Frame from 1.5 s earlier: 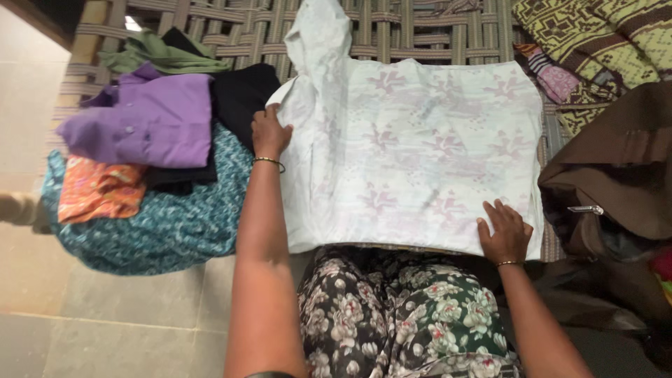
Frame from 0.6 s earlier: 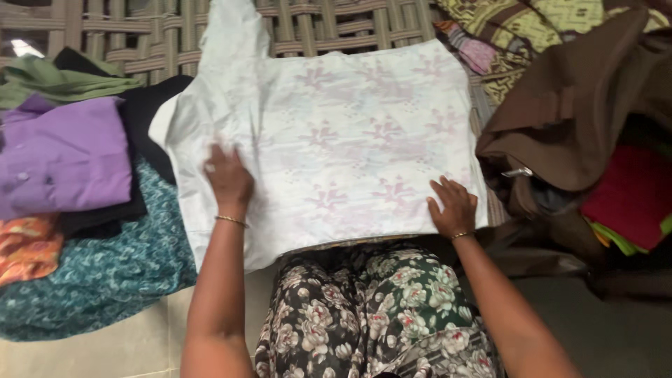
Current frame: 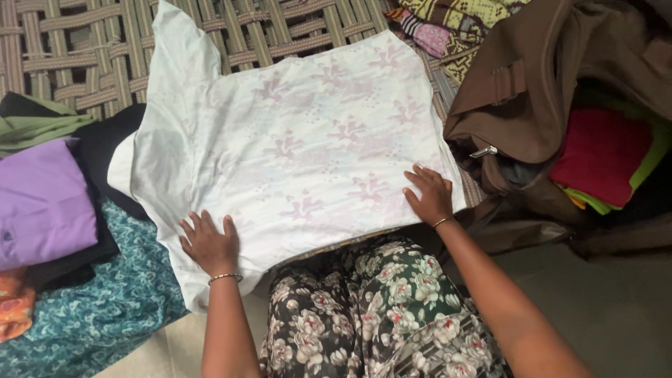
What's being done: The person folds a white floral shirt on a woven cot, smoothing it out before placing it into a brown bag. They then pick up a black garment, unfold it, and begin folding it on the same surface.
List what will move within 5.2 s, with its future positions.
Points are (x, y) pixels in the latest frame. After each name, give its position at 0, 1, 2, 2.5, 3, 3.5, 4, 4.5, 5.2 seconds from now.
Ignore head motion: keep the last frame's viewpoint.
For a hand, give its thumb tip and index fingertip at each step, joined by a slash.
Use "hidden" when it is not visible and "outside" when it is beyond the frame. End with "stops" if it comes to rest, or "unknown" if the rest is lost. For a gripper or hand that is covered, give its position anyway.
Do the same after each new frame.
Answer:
white floral shirt: (299, 158) (297, 156) (293, 157) (300, 158) (298, 156) (297, 157) (304, 154) (318, 171) (311, 162)
left hand: (227, 219)/(203, 211) (228, 221)/(207, 213) (226, 220)/(204, 212) (227, 219)/(205, 212) (226, 221)/(204, 213) (225, 220)/(204, 213) (249, 230)/(224, 216) (262, 279)/(246, 264) (244, 287)/(226, 287)
right hand: (406, 192)/(407, 174) (450, 129)/(446, 126) (402, 154)/(401, 135) (353, 164)/(353, 139) (379, 154)/(388, 128) (403, 180)/(412, 153) (403, 174)/(413, 146) (435, 219)/(449, 186) (454, 224)/(449, 188)

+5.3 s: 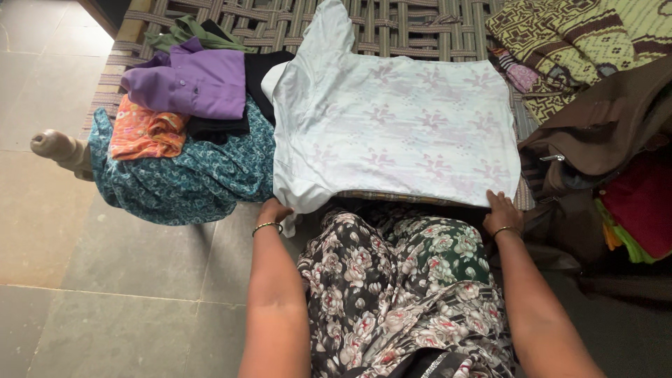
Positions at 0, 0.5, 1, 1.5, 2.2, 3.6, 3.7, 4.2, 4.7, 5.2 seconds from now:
white floral shirt: (394, 128) (392, 128) (389, 129) (389, 123) (379, 144) (374, 128) (373, 128) (378, 133) (377, 135) (372, 133)
left hand: (294, 210)/(281, 206) (303, 218)/(294, 207) (285, 216)/(290, 196) (270, 218)/(283, 206) (226, 257)/(248, 240) (288, 188)/(263, 187) (285, 190)/(264, 186) (312, 150)/(314, 156) (304, 162)/(303, 147) (281, 151)/(265, 154)
right hand: (485, 214)/(488, 185) (494, 205)/(488, 190) (498, 200)/(493, 195) (507, 190)/(504, 184) (513, 210)/(509, 203) (464, 174)/(462, 166) (457, 172)/(457, 161) (325, 206)/(340, 157) (352, 93)/(344, 86) (441, 110)/(440, 111)

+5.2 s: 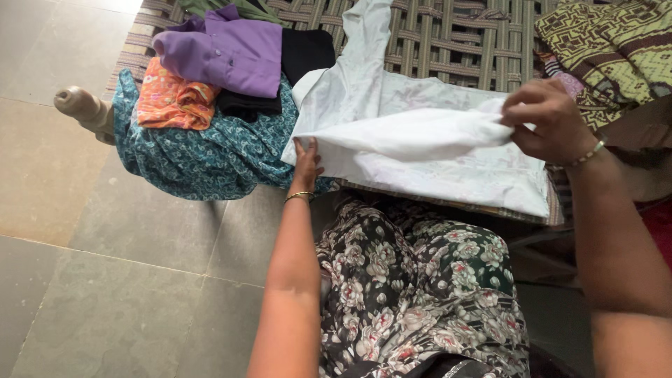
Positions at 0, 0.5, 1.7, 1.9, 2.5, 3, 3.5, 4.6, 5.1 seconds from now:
white floral shirt: (418, 136) (411, 133) (408, 132) (410, 131) (411, 132) (407, 129) (400, 132) (399, 131) (396, 127)
left hand: (313, 139)/(294, 139) (308, 140)/(286, 142) (309, 149)/(302, 139) (309, 149)/(302, 140) (308, 155)/(286, 142) (306, 153)/(286, 133) (346, 155)/(325, 131) (318, 93)/(301, 72) (259, 76)/(248, 73)
right hand: (506, 128)/(506, 128) (495, 175)/(485, 176) (470, 164)/(480, 165) (492, 154)/(503, 155) (489, 165)/(500, 163) (480, 167)/(492, 155) (450, 176)/(455, 158) (444, 173)/(449, 157) (442, 171)/(446, 156)

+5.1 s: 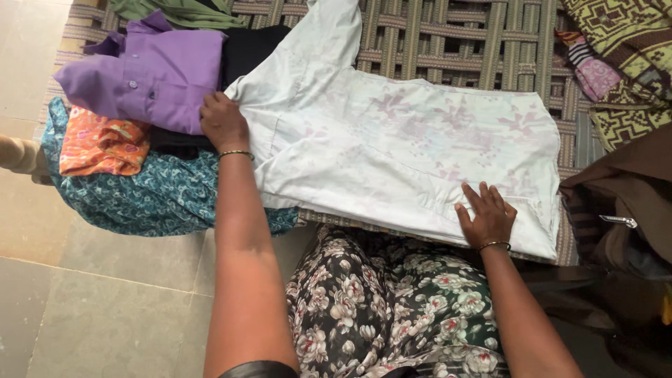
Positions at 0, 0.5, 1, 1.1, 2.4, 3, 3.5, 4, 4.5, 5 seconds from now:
white floral shirt: (399, 155) (395, 155) (393, 158) (393, 159) (393, 159) (393, 163) (387, 169) stops
left hand: (233, 103)/(220, 102) (302, 152)/(287, 127) (347, 156)/(346, 137) (364, 161)/(357, 140) (307, 167)/(295, 146) (305, 169)/(294, 148) (306, 167)/(294, 146) (303, 166)/(292, 145) (304, 165)/(292, 144) (354, 57)/(346, 29)
right hand: (457, 206)/(464, 185) (457, 208)/(465, 187) (456, 210)/(464, 189) (456, 209)/(464, 188) (459, 210)/(468, 189) (489, 139)/(506, 121) (526, 118)/(524, 98) (525, 148)/(522, 148) (507, 190)/(503, 184) (507, 194)/(503, 187)

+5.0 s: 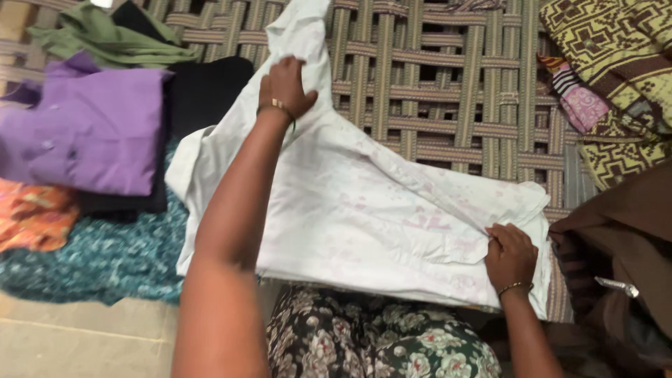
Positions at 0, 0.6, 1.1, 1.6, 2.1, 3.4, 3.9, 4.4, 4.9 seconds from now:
white floral shirt: (357, 215) (358, 229) (374, 221) (374, 221) (364, 223) (362, 214) (365, 214) (367, 216) (379, 228)
left hand: (314, 94)/(302, 63) (330, 57)/(311, 19) (178, 230)/(184, 229) (282, 229)/(259, 202) (237, 181)/(245, 142) (214, 147)/(215, 139) (277, 152)/(284, 131) (299, 184)/(274, 153) (326, 232)/(309, 205)
right hand: (495, 239)/(490, 230) (494, 247)/(488, 239) (493, 234)/(488, 228) (495, 229)/(490, 224) (503, 230)/(500, 224) (528, 182)/(540, 175) (513, 186)/(526, 170) (477, 199)/(506, 176) (471, 233)/(488, 206)

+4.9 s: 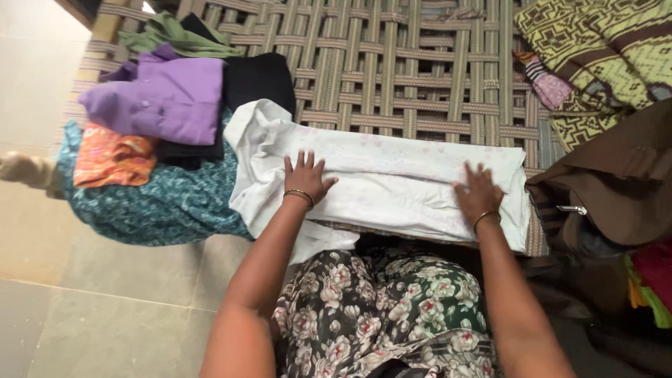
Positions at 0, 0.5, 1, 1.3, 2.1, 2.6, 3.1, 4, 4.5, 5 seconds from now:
white floral shirt: (378, 181) (386, 190) (394, 176) (394, 173) (385, 187) (380, 194) (361, 217) (369, 209) (379, 232) (377, 210)
left hand: (334, 181)/(321, 162) (297, 188)/(286, 175) (282, 208)/(267, 202) (291, 207)/(279, 202) (293, 172)/(300, 175) (318, 237)/(330, 212) (282, 215)/(302, 180) (280, 188)/(278, 177) (256, 179)/(278, 167) (263, 183)/(262, 178)
right hand: (455, 185)/(467, 163) (447, 202)/(461, 179) (407, 221)/(411, 204) (389, 226)/(388, 213) (336, 206)/(341, 193) (357, 202)/(354, 194) (317, 283)/(343, 230) (311, 210)/(306, 195) (213, 296)/(186, 285) (265, 288)/(242, 279)

